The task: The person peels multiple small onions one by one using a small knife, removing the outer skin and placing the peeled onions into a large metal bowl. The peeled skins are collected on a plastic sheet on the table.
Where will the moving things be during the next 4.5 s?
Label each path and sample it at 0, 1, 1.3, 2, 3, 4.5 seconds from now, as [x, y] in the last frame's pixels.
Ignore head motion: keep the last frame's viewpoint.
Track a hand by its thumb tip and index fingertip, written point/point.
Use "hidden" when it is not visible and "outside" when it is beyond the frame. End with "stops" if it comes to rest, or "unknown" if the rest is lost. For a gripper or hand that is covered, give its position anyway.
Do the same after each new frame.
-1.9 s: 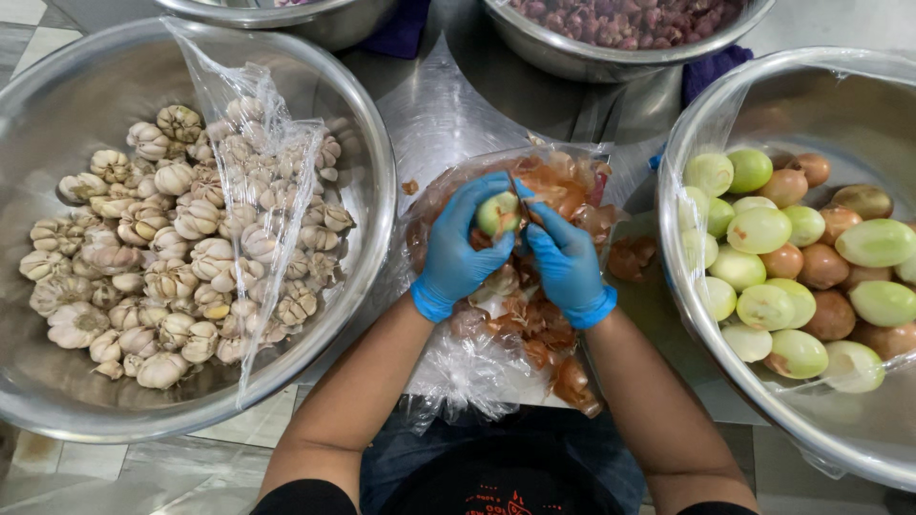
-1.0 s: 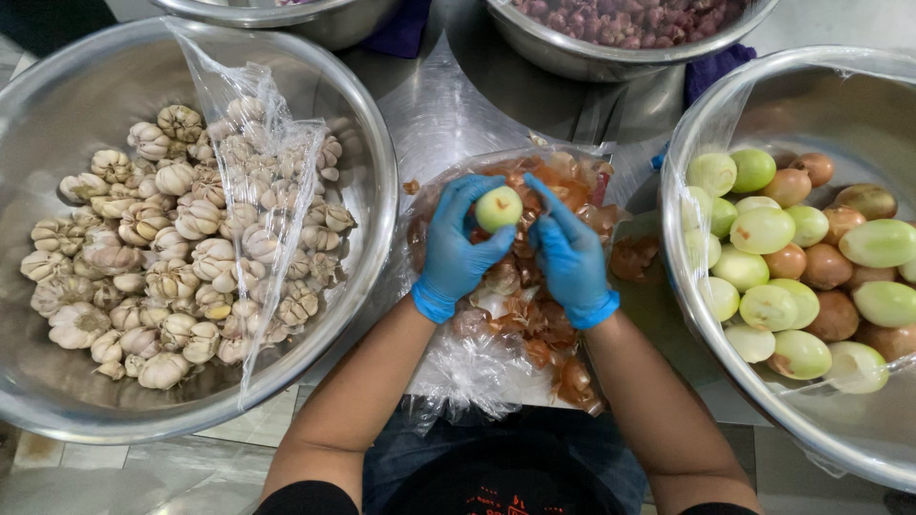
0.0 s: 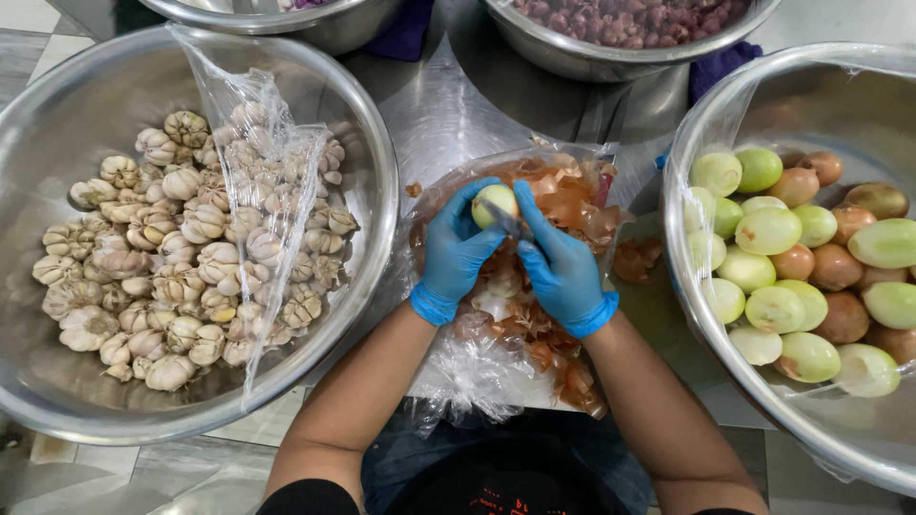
pale peeled onion: [494, 207] [495, 220] [491, 229] [504, 250] [480, 224] [491, 247]
small knife: [511, 225] [509, 243] [505, 249] [513, 265] [542, 239] [485, 264]
left hand: [506, 226]/[495, 182] [502, 238]/[498, 189] [505, 247]/[501, 206] [523, 266]/[511, 232] [500, 245]/[491, 194] [509, 265]/[501, 227]
right hand: [525, 240]/[527, 186] [518, 251]/[527, 195] [515, 260]/[520, 206] [521, 266]/[523, 228] [523, 243]/[544, 208] [499, 248]/[512, 248]

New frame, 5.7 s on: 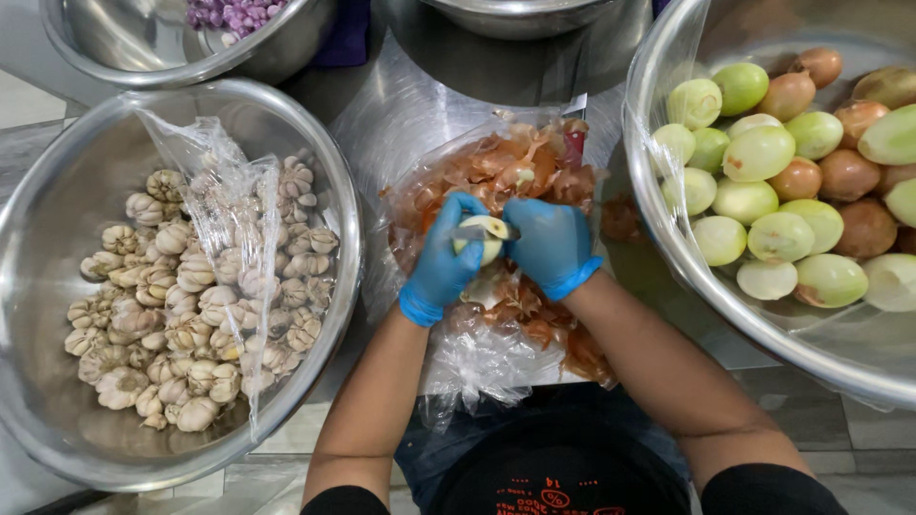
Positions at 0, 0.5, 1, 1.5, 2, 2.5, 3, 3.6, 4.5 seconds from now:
pale peeled onion: [481, 239] [455, 239] [457, 207] [621, 234] [767, 77] [747, 97] stops
small knife: [487, 233] [541, 190] [569, 205] [465, 179] [422, 183] [434, 192] [435, 200] [467, 202] [558, 174]
brown-skinned onion: [864, 229] [864, 229] [864, 229] [864, 229] [864, 229] [864, 229] hidden hidden [449, 187]
left hand: [486, 243]/[488, 221] [437, 228]/[470, 216] [467, 225]/[465, 177] [596, 269]/[628, 196] [753, 82]/[771, 23] [736, 175]/[721, 166] [804, 252]/[787, 232] [852, 286]/[864, 268] [464, 189]/[456, 168]
right hand: [496, 230]/[507, 227] [532, 190]/[551, 198] [554, 186]/[551, 187] [493, 185]/[498, 176] [474, 193]/[480, 185] [458, 208]/[464, 201] [466, 202]/[474, 199] [478, 183]/[486, 182] [553, 172]/[538, 148]

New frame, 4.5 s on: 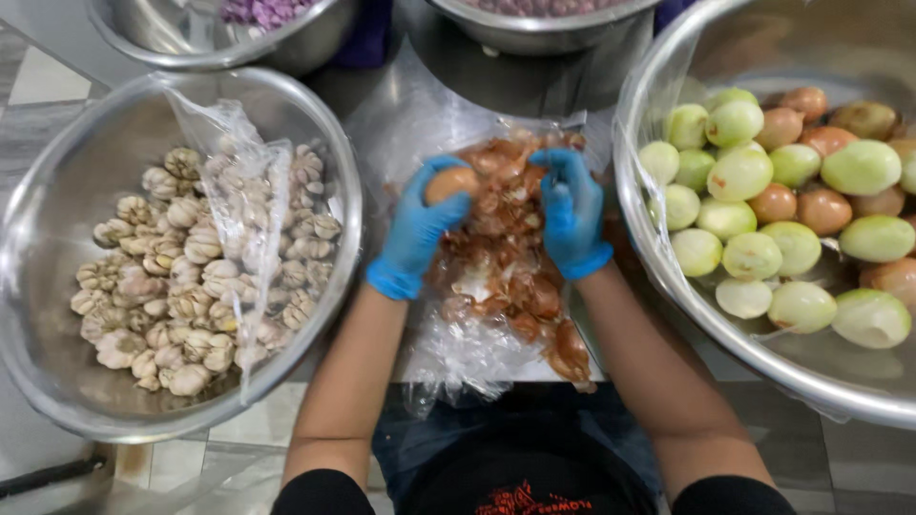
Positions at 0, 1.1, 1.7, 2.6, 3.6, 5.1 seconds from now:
small knife: [555, 183] [512, 227] [530, 184] [516, 188] [503, 201] [496, 246]
brown-skinned onion: [451, 187] [494, 241] [497, 214] [470, 192] [478, 214] [489, 236]
left hand: [464, 191]/[459, 171] [520, 249]/[513, 214] [491, 218]/[487, 188] [454, 201]/[473, 168] [493, 224]/[478, 184] [506, 253]/[501, 221]
right hand: [550, 180]/[538, 158] [518, 235]/[523, 211] [545, 202]/[525, 206] [526, 203]/[532, 155] [505, 212]/[502, 173] [500, 243]/[509, 215]

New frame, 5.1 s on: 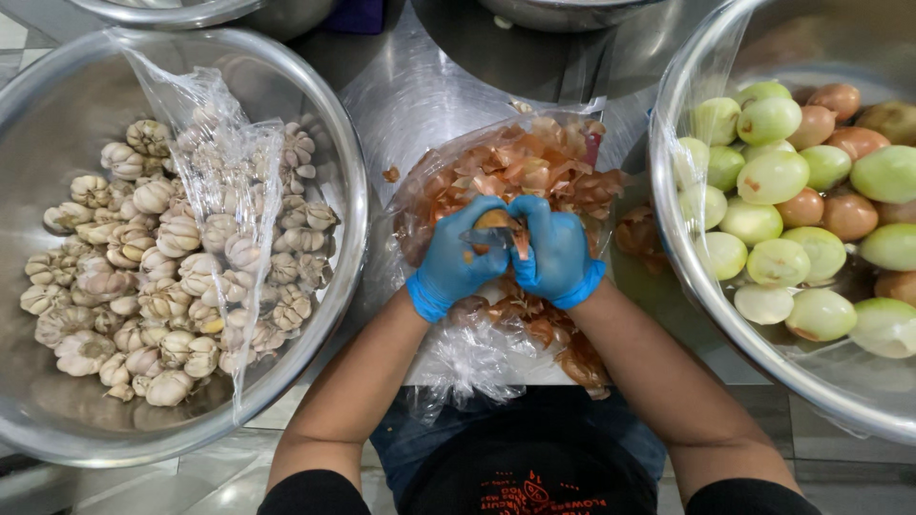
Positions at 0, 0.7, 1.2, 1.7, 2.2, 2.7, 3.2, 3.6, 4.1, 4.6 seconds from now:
small knife: [501, 239] [520, 230] [524, 191] [534, 175] hidden hidden hidden hidden [507, 202] [486, 211]
brown-skinned onion: [494, 229] [499, 237] [494, 239] [481, 210] [470, 187] [492, 186] [519, 182] [499, 201] [472, 185] [474, 201]
left hand: [511, 247]/[506, 212] [517, 262]/[516, 222] [495, 255]/[507, 215] [493, 222]/[490, 186] [489, 210]/[468, 156] [498, 215]/[478, 146] [495, 222]/[496, 166] [506, 227]/[486, 182] [489, 208]/[469, 160] [500, 220]/[468, 173]
right hand: [506, 237]/[514, 206] [518, 235]/[523, 214] [543, 213]/[520, 202] [550, 191]/[516, 201] [544, 185]/[550, 147] [500, 223]/[528, 147] [510, 217]/[546, 143] [505, 231]/[517, 168] [522, 217]/[519, 158] [503, 227]/[506, 165]

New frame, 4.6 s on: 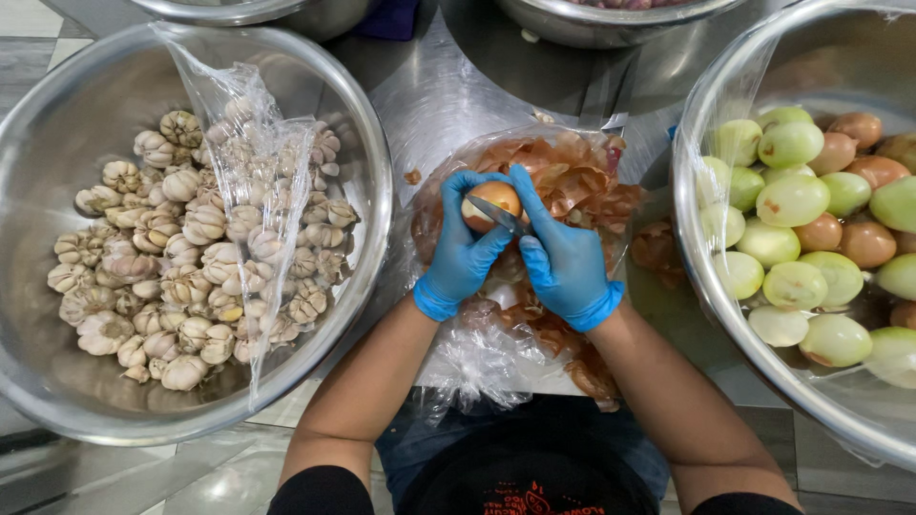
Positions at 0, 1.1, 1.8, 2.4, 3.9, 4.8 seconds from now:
small knife: [502, 217] [507, 194] [503, 213] [522, 206] [515, 203] [492, 199]
left hand: [515, 228]/[486, 180] [517, 219]/[498, 167] [506, 218]/[496, 185] [509, 217]/[498, 182] [501, 215]/[495, 182] [501, 213]/[490, 182]
right hand: [519, 235]/[525, 174] [521, 220]/[517, 175] [522, 232]/[520, 172] [529, 211]/[519, 168] [523, 215]/[515, 173] [515, 228]/[505, 184]

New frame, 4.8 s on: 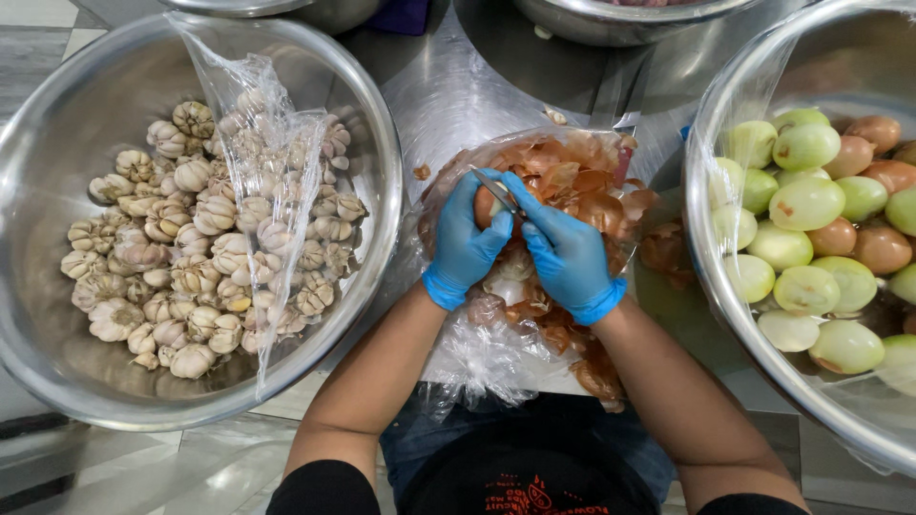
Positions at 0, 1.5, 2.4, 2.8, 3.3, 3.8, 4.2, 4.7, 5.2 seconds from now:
small knife: [501, 196] [497, 209] [508, 200] [511, 201] [501, 203] [568, 181] [511, 198] [492, 206] [496, 210]
brown-skinned onion: [490, 205] [488, 203] [495, 188] [496, 195] [493, 195] [498, 191] [480, 187] [482, 194] [483, 197]
left hand: [509, 211]/[499, 179] [498, 213]/[500, 175] [506, 205]/[499, 158] [509, 211]/[500, 156] [508, 214]/[498, 165] [499, 208]/[493, 162] [477, 195]/[475, 149] [498, 216]/[491, 173] [506, 218]/[493, 172]
right hand: [523, 226]/[514, 181] [516, 229]/[511, 184] [533, 221]/[543, 162] [529, 221]/[526, 175] [526, 223]/[522, 175] [563, 190]/[569, 152] [539, 222]/[544, 163] [520, 229]/[515, 191] [518, 234]/[511, 188]

